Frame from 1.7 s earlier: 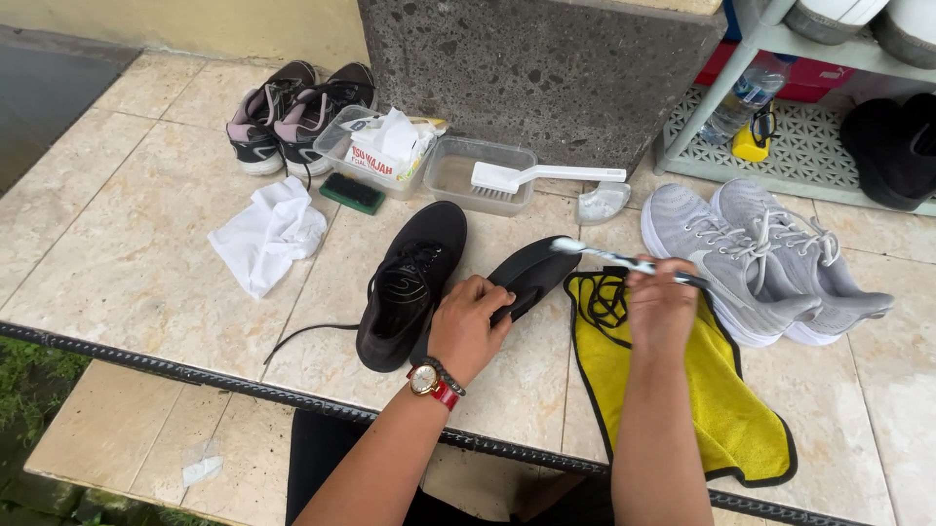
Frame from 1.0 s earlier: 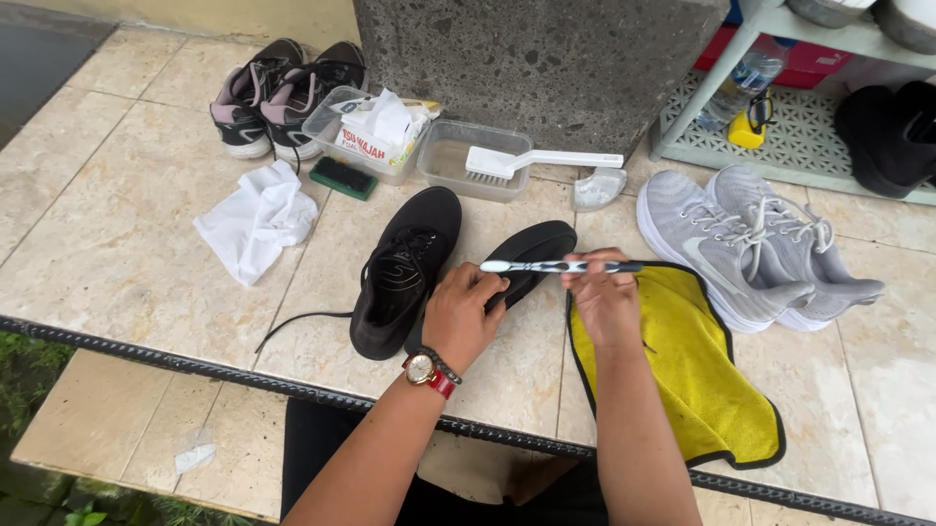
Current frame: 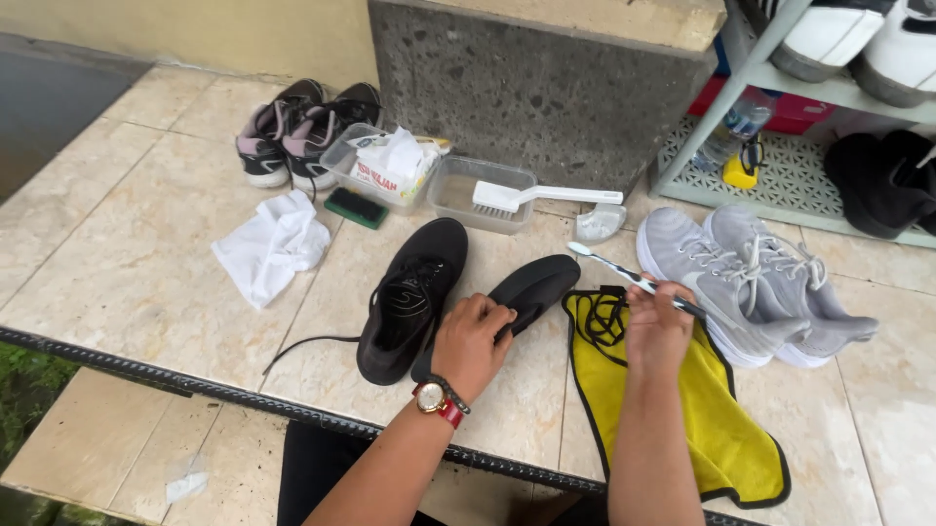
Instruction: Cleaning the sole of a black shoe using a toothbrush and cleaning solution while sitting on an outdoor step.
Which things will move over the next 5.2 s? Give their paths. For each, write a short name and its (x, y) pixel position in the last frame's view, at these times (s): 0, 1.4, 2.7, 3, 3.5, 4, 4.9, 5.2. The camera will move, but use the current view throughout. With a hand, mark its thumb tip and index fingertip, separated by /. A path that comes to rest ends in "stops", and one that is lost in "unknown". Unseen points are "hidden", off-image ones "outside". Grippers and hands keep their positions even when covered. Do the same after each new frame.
white and dark toothbrush: (636, 279) (570, 293) (570, 291) (626, 280) (602, 282) (591, 294) (591, 299) (633, 281)
right hand: (664, 287)/(665, 290) (606, 289)/(597, 294) (609, 292)/(597, 292) (668, 286)/(656, 287) (643, 288)/(634, 288) (630, 290)/(624, 293) (621, 291)/(626, 298) (658, 287)/(660, 294)

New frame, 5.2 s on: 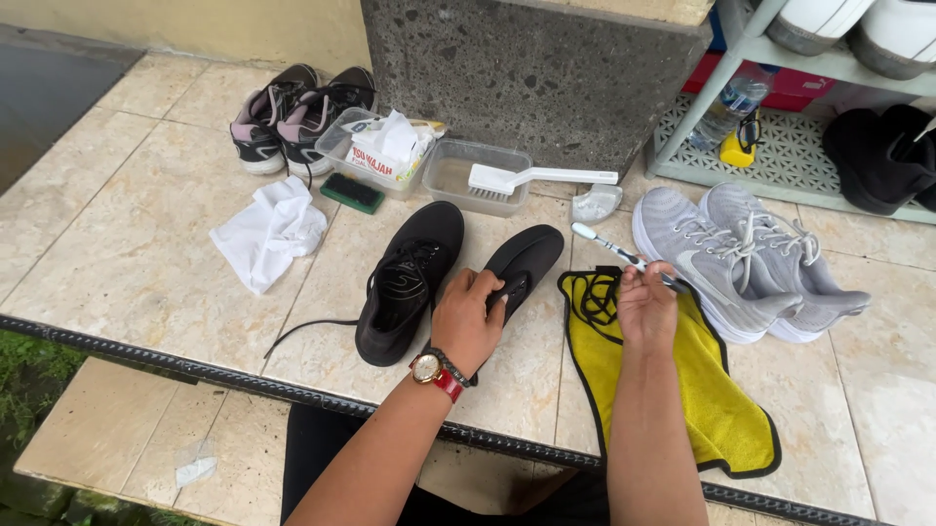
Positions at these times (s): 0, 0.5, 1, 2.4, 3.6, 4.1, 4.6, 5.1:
white and dark toothbrush: (629, 257) (572, 267) (603, 258) (583, 260) (560, 266) (605, 253) (577, 276) (604, 259)
black sneaker, mostly unlaced: (502, 292) (509, 300) (507, 296) (500, 313) stops
left hand: (499, 300)/(499, 290) (516, 283)/(505, 249) (503, 272)/(500, 238) (487, 282)/(480, 270) stops
right hand: (654, 263)/(656, 270) (601, 265)/(601, 268) (632, 263)/(633, 265) (605, 261)/(608, 262) (586, 265)/(584, 263) (628, 262)/(626, 259) (604, 269)/(607, 270) (631, 263)/(634, 262)

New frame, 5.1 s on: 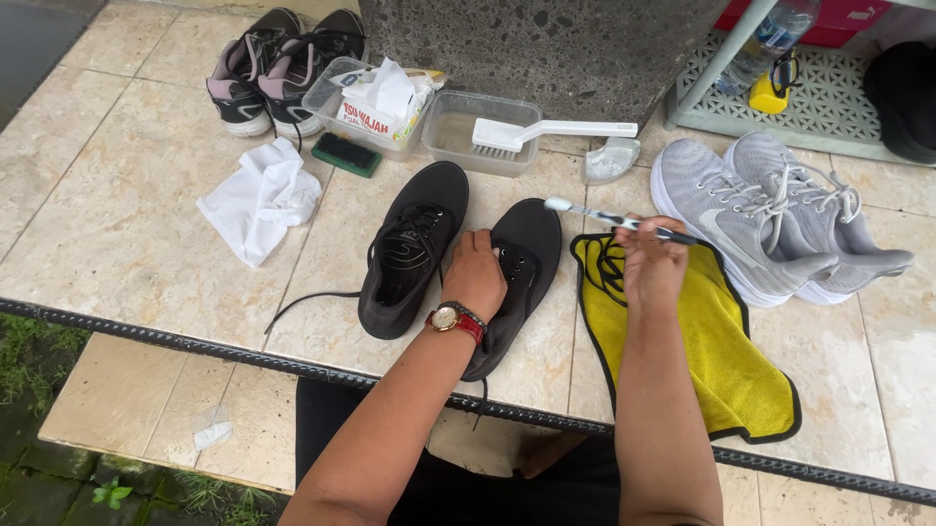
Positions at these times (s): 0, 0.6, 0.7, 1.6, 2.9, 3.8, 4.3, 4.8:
white and dark toothbrush: (620, 221) (608, 231) (634, 220) (622, 235) (596, 239) (623, 218) (582, 228) (611, 218)
left hand: (492, 250)/(486, 237) (492, 252)/(497, 233) (496, 258)/(498, 251) (540, 288)/(514, 281) (543, 287)/(516, 284) stops
right hand: (649, 224)/(653, 224) (635, 225)/(641, 226) (658, 225)/(664, 224) (646, 228)/(655, 232) (620, 232)/(623, 234) (646, 222)/(648, 223) (610, 229)/(608, 225) (632, 224)/(631, 220)

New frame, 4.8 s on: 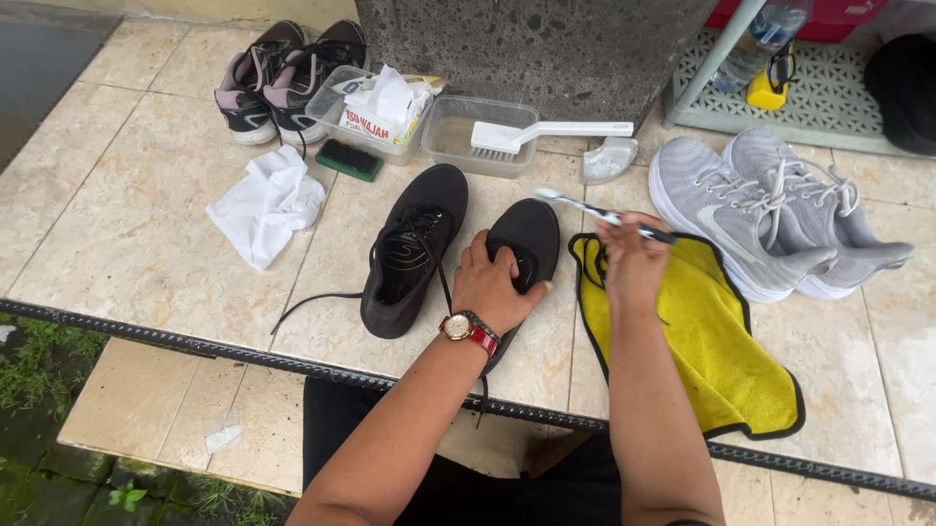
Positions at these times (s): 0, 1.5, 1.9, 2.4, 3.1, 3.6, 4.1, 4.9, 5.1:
white and dark toothbrush: (607, 216) (621, 226) (631, 217) (619, 224) (621, 215) (619, 228) (620, 237) (630, 228) (627, 239)
black sneaker, mostly unlaced: (509, 279) (534, 289) (532, 285) (512, 286) (507, 284) (514, 289) stops
left hand: (544, 287)/(512, 282) (564, 322)/(535, 251) (561, 321)/(543, 240) (543, 293)/(529, 236) (535, 280)/(528, 240) (544, 293)/(533, 243) (545, 296)/(535, 245) (552, 304)/(541, 249) (552, 303)/(540, 248)
right hand: (628, 222)/(627, 218) (658, 220)/(661, 225) (655, 219)/(661, 227) (633, 225)/(643, 231) (632, 219)/(640, 221) (633, 229)/(642, 232) (649, 237)/(656, 234) (649, 228)/(653, 223) (655, 234)/(659, 229)

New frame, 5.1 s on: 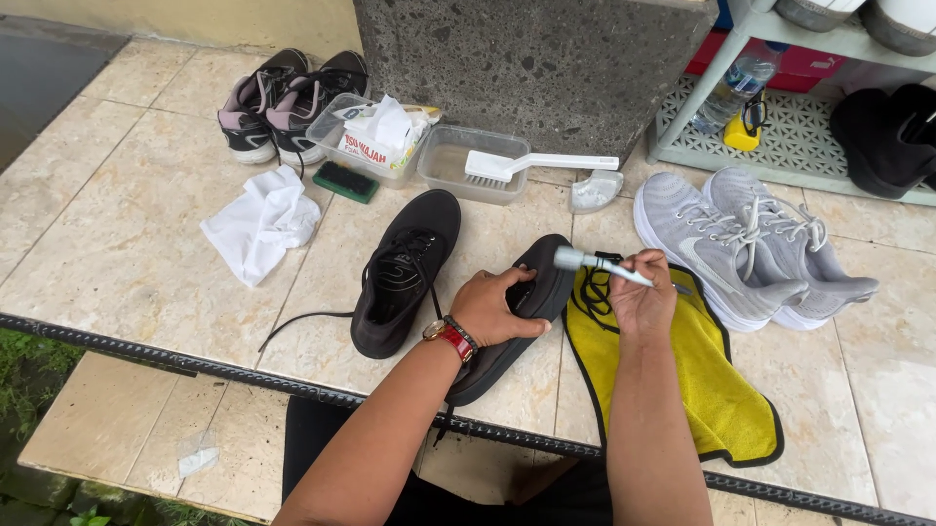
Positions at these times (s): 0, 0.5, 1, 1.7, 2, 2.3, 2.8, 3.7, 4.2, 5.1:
white and dark toothbrush: (614, 269) (615, 276) (623, 266) (623, 264) (627, 267) (629, 261) (607, 252) (601, 252) (595, 272) (601, 248)
left hand: (542, 329)/(531, 274) (544, 331)/(534, 276) (545, 334)/(535, 277) (548, 338)/(538, 279) (549, 342)/(540, 283) (547, 339)/(537, 281) (541, 303)/(524, 268) (531, 294)/(511, 266) (535, 295)/(513, 267) (543, 299)/(519, 269)
right hand: (640, 264)/(645, 260) (637, 265)/(642, 262) (642, 263)/(645, 257) (638, 257)/(642, 251) (646, 262)/(649, 254) (646, 260)/(649, 252) (629, 251)/(626, 254) (624, 260)/(623, 255) (617, 261)/(614, 258) (636, 243)/(620, 252)

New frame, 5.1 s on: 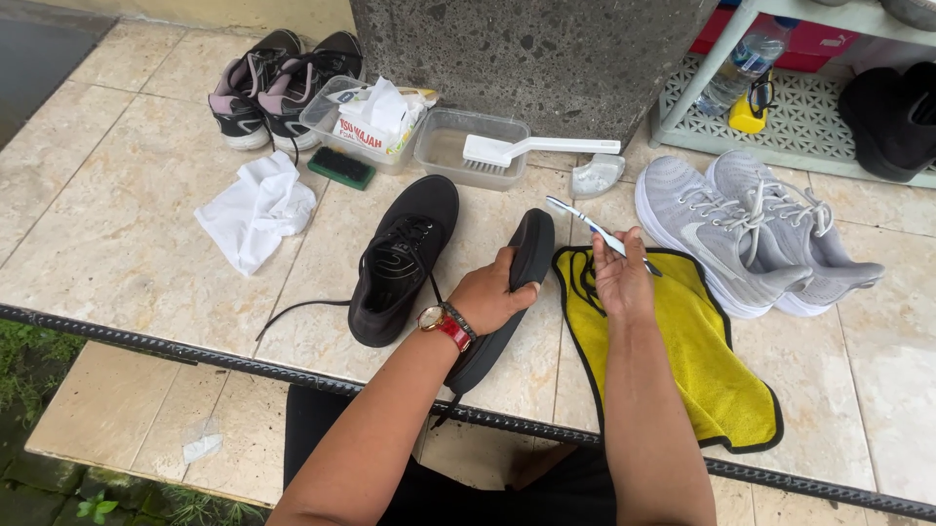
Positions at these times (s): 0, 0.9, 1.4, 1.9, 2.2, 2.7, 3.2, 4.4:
black sneaker, mostly unlaced: (503, 300) (500, 302) (528, 319) (528, 317) (519, 310) (518, 308) (502, 295) (507, 287)
left hand: (543, 286)/(518, 256) (539, 287)/(516, 258) (539, 310)/(537, 280) (510, 312)/(517, 294) (494, 275)/(497, 263) (494, 316)/(514, 287) (501, 280)/(507, 281) (512, 285)/(508, 242)
right hand: (638, 229)/(622, 238) (626, 244)/(622, 234) (637, 245)/(631, 237) (637, 241)/(630, 234) (632, 235)/(613, 238) (621, 241)/(611, 236) (627, 241)/(628, 235) (605, 244)/(611, 239)

